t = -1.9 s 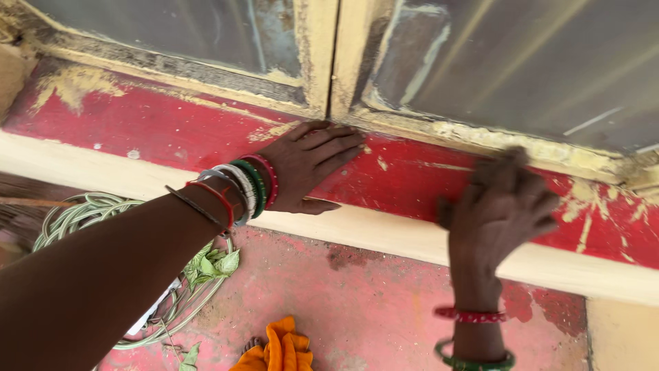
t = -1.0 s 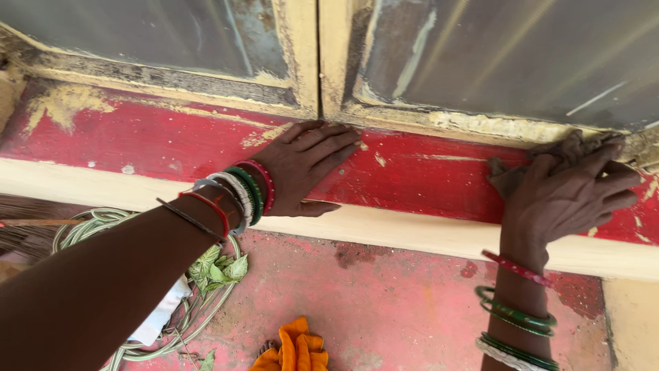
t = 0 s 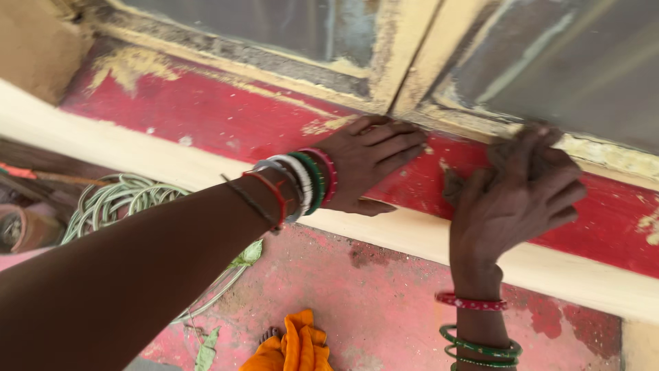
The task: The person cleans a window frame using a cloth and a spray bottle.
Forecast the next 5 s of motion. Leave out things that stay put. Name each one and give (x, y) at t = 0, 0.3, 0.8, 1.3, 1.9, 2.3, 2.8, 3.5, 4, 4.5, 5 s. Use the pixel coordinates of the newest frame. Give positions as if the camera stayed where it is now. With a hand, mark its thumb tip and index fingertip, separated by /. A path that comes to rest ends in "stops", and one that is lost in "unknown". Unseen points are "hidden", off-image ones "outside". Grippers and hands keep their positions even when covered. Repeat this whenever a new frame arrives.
small grey-brown cloth: (498, 161) (456, 152) (439, 146) (491, 166) (460, 154) (436, 144) (441, 145) (434, 155) (439, 156) (441, 155) (451, 173)
left hand: (391, 207)/(421, 142) (389, 206)/(418, 143) (388, 208)/(416, 148) (391, 211)/(422, 149) (395, 211)/(426, 150) (394, 210)/(416, 155) (396, 207)/(418, 152) (392, 206)/(415, 150) (351, 197)/(378, 128) stops
right hand: (486, 178)/(533, 132) (452, 173)/(468, 127) (427, 169)/(450, 125) (477, 186)/(525, 141) (452, 191)/(466, 141) (435, 175)/(438, 126) (439, 178)/(437, 128) (436, 176)/(437, 148) (432, 167)/(442, 141) (425, 161)/(429, 144) (443, 182)/(445, 160)

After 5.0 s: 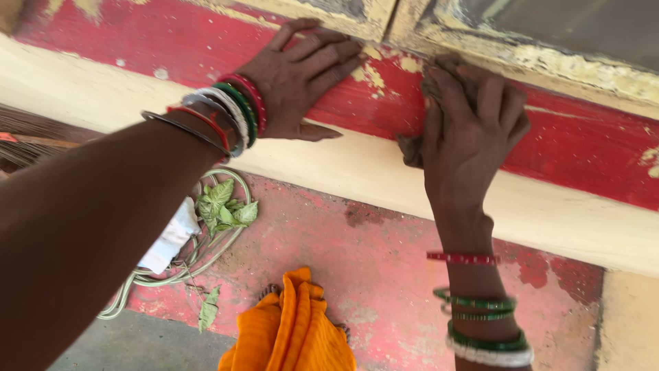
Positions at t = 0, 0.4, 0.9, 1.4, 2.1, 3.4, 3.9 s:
small grey-brown cloth: (437, 95) (370, 72) (382, 66) (388, 73) (407, 79) (428, 87) (419, 73)
left hand: (335, 135)/(360, 52) (325, 133)/(349, 48) (327, 130)/(355, 45) (324, 131)/(348, 44) (330, 131)/(352, 49) unknown
right hand: (428, 107)/(430, 79) (357, 89)/(354, 62) (375, 80)/(363, 56) (385, 94)/(366, 78) (404, 94)/(388, 73) (426, 106)/(413, 86) (414, 90)/(405, 71)

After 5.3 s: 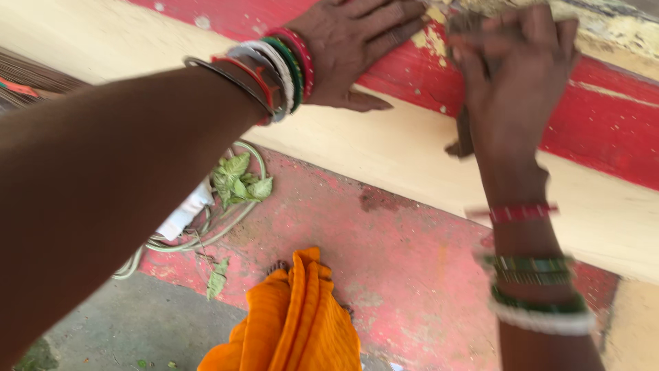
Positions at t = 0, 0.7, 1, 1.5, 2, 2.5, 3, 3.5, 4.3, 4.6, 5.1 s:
small grey-brown cloth: (476, 54) (468, 40) (463, 79) (458, 74) (453, 74) (450, 59) (493, 48) (567, 89) (584, 91) outside outside
left hand: (385, 107)/(425, 15) (383, 104)/(421, 5) (382, 113)/(421, 16) (383, 116)/(418, 20) (384, 115)/(421, 20) (383, 112)/(418, 16) (384, 109)/(418, 15) (399, 117)/(438, 37) (487, 138)/(556, 56) (495, 140)/(556, 62) (486, 143)/(551, 58)
right hand: (461, 58)/(458, 47) (450, 54)/(448, 38) (445, 83)/(446, 64) (438, 83)/(438, 63) (434, 87)/(435, 67) (429, 73)/(429, 59) (472, 63)/(475, 45) (551, 88)/(559, 74) (566, 93)/(574, 73) outside (632, 126)/(646, 103)

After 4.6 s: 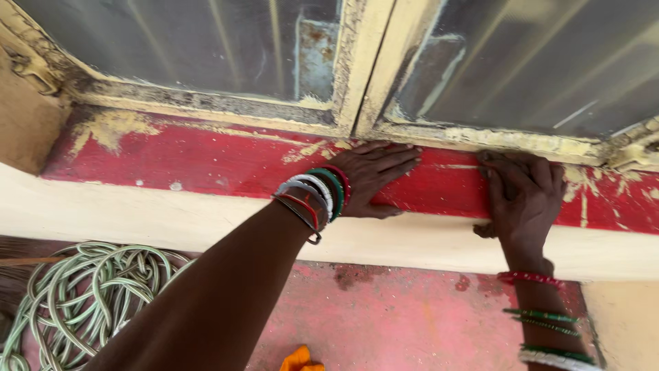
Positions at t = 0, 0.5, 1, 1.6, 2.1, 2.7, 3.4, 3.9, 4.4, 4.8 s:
small grey-brown cloth: (498, 171) (483, 175) (522, 184) (427, 169) (427, 167) (423, 171) (244, 148) (296, 153) (326, 163) (229, 151)
left hand: (398, 211)/(416, 156) (393, 214)/(413, 155) (393, 216)/(413, 160) (389, 218)/(405, 157) (225, 160)/(224, 136) (135, 131)/(88, 114) (146, 141)/(105, 113) (143, 133)/(98, 108) (146, 134)/(100, 110) (146, 137)/(102, 113)
right hand: (488, 172)/(491, 165) (473, 186)/(474, 172) (504, 185)/(509, 179) (414, 178)/(418, 170) (417, 177)/(418, 171) (411, 183)/(411, 170) (251, 179)/(235, 151) (306, 189)/(280, 155) (324, 198)/(306, 167) (246, 181)/(214, 159)

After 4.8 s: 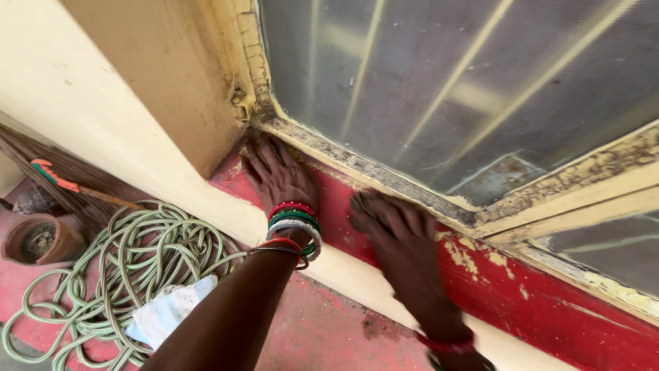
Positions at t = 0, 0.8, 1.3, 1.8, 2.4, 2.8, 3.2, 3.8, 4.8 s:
small grey-brown cloth: (371, 208) (383, 228) (368, 234) (374, 234) (387, 230) (380, 221) (461, 251) (467, 256) (367, 210)
right hand: (375, 239)/(358, 212) (383, 252)/(366, 229) (377, 264)/(353, 247) (390, 275)/(362, 258) (398, 258)/(374, 239) (397, 250)/(372, 230) (468, 276)/(452, 253) (463, 282)/(451, 256) (367, 234)/(357, 213)

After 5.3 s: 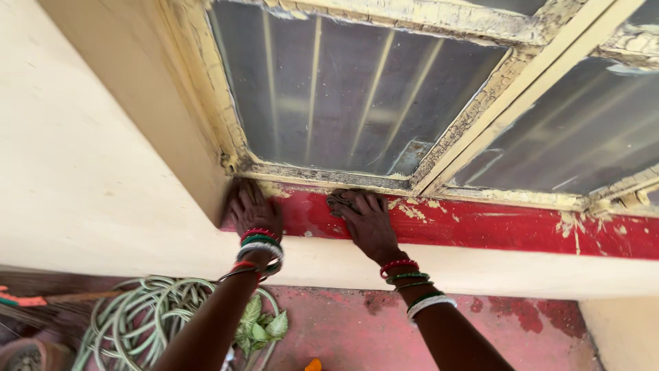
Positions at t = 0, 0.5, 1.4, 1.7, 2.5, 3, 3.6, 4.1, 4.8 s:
small grey-brown cloth: (342, 202) (360, 208) (280, 208) (280, 197) (305, 197) (311, 201) (264, 199) (261, 203) (370, 240)
left hand: (276, 203)/(250, 180) (279, 233)/(271, 192) (258, 235)/(265, 222) (254, 231)/(262, 222) (261, 218)/(267, 194) (255, 230)/(257, 219) (248, 226)/(255, 203) (249, 229)/(244, 224) (247, 222)/(245, 221)
right hand: (345, 220)/(335, 206) (364, 230)/(360, 206) (280, 222)/(274, 201) (278, 219)/(274, 197) (299, 215)/(305, 199) (301, 216)/(305, 198) (253, 221)/(251, 200) (249, 226)/(247, 203) (361, 257)/(363, 235)

